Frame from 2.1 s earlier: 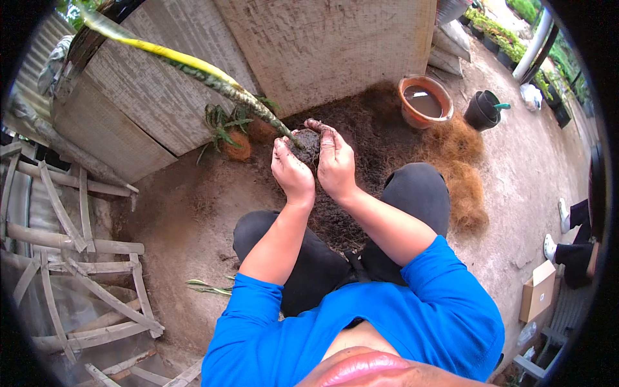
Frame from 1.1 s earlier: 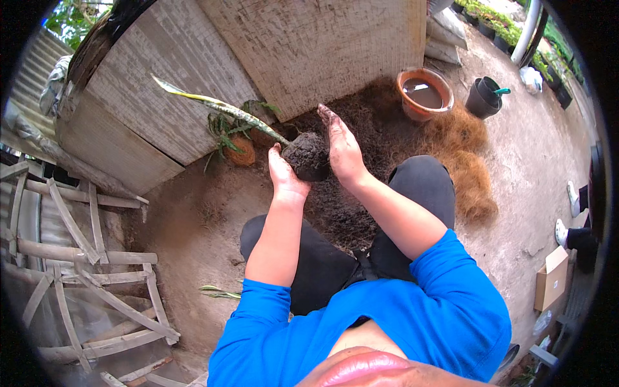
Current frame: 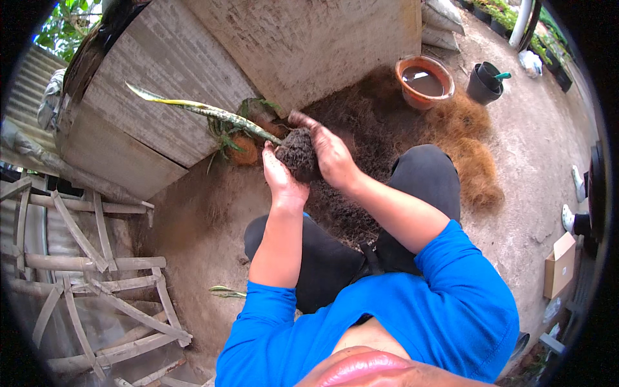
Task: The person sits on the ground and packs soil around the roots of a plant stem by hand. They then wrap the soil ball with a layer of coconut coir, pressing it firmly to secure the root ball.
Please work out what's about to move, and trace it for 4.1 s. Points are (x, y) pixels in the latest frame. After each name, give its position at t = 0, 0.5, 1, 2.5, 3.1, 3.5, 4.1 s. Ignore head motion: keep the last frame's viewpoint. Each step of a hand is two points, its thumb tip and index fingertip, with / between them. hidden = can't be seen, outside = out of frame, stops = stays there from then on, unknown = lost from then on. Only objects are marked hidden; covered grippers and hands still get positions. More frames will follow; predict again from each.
snake plant with soil root ball: (298, 154) (295, 156) (303, 148) (246, 182) (235, 169) stops
left hand: (269, 142)/(291, 127) (274, 148)/(296, 134) (270, 144)/(293, 130) (217, 179)/(232, 160) (209, 171)/(217, 153) stops
right hand: (312, 129)/(297, 120) (299, 151)/(296, 134) (319, 129)/(307, 121) (358, 173)/(361, 172) (353, 183)/(355, 181) (344, 184)/(344, 176) (343, 200)/(345, 190)

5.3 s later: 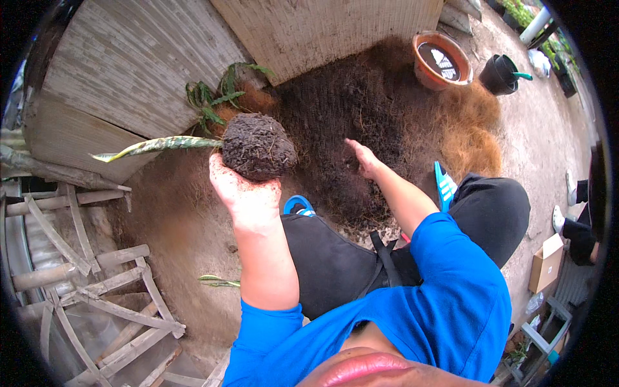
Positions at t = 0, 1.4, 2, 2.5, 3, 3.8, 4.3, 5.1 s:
snake plant with soil root ball: (257, 146) (282, 144) (265, 160) (280, 160) (275, 134) (305, 126) (307, 124) (311, 124)
left hand: (221, 146)/(238, 122) (234, 144)/(265, 110) (221, 161)/(246, 124) (234, 150)/(267, 116) (242, 129)/(260, 106) (268, 118)/(297, 97) (264, 113)/(292, 93) (262, 114)/(291, 94)
right hand: (348, 141)/(345, 148) (334, 99)/(298, 83) (297, 113)/(270, 103) (318, 116)/(290, 104) (331, 83)/(302, 88) (327, 88)/(305, 83) (334, 91)/(317, 71) (335, 93)/(328, 67)

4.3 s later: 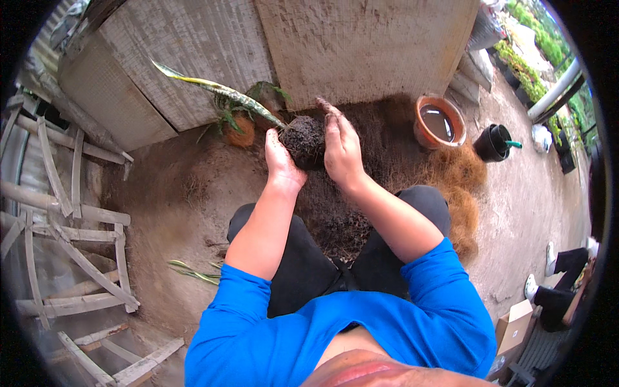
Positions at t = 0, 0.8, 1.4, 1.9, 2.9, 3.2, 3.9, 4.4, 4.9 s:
snake plant with soil root ball: (304, 140) (307, 143) (309, 143) (341, 141) (413, 135) (398, 128) (371, 128) (332, 134) (305, 141)
left hand: (274, 125)/(300, 116) (273, 125)/(299, 116) (278, 129)/(307, 123) (321, 141)/(321, 116) (402, 122)/(390, 94) (367, 95)/(370, 99) (346, 91)/(373, 98) (303, 115)/(324, 111) (274, 121)/(294, 113)
right hand: (328, 119)/(321, 103) (328, 120)/(329, 101) (318, 132)/(318, 122) (359, 113)/(341, 111) (432, 108)/(410, 102) (429, 104)/(409, 101) (398, 113)/(390, 95) (376, 100)/(355, 95) (371, 108)/(358, 110)

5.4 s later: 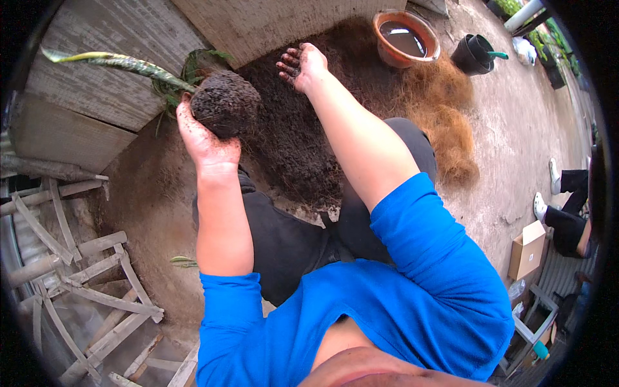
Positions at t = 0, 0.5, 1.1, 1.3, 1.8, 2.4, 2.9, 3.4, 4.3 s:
snake plant with soil root ball: (225, 103) (214, 102) (227, 100) (239, 101) (257, 104) (263, 102) (250, 101) (256, 109) (229, 114)
left hand: (185, 96)/(206, 77) (180, 95)/(202, 75) (189, 94)/(210, 72) (197, 88)/(220, 70) (219, 92)/(243, 78) (224, 92)/(249, 83) (214, 88)/(239, 74) (225, 96)/(247, 86) (194, 105)/(218, 88)
right hand: (304, 45)/(290, 51) (298, 47)/(286, 51) (301, 49)/(288, 54) (277, 42)/(255, 51) (269, 68)/(250, 79) (275, 71)/(254, 80) (268, 63)/(257, 53) (262, 87)/(256, 82) (275, 46)/(255, 51)

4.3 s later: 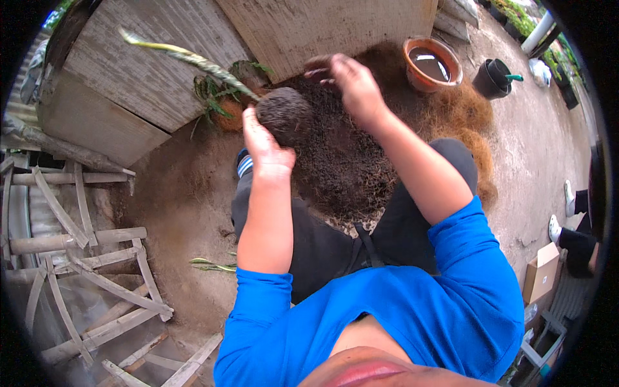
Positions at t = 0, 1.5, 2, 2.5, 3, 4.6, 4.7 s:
snake plant with soil root ball: (283, 116) (253, 137) (261, 135) (266, 132) (290, 121) (334, 104) (334, 105)
left hand: (252, 103)/(276, 92) (224, 130)/(239, 115) (233, 127)/(249, 112) (240, 124)/(256, 109) (254, 109)/(276, 100) (298, 89)/(309, 86) (298, 90)/(310, 87)
right hand: (332, 61)/(312, 64) (332, 179)/(335, 170) (332, 183)/(334, 172) (332, 169)/(334, 161) (335, 113)/(331, 119) (345, 85)/(325, 89) (344, 86)/(325, 89)

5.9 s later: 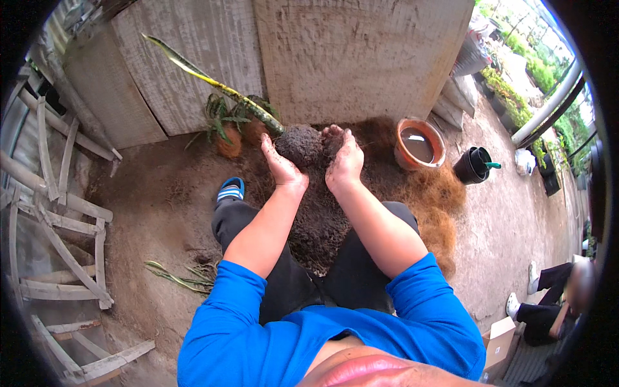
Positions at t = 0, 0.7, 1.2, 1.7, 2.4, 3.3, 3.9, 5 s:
snake plant with soil root ball: (299, 146) (316, 152) (316, 151) (315, 150) (294, 158) (304, 165) (323, 169) (357, 186)
left hand: (261, 135)/(277, 126) (282, 141)/(309, 133) (280, 134)/(307, 131) (274, 137)/(302, 130) (250, 138)/(291, 131) (263, 142)/(292, 136) (281, 148)/(295, 134) (354, 210)/(358, 162)
right hand: (347, 128)/(334, 128) (339, 128)/(326, 121) (352, 113)/(326, 116) (341, 118)/(323, 120) (318, 138)/(308, 124) (325, 141)/(307, 134) (346, 143)/(326, 141) (370, 159)/(355, 157)

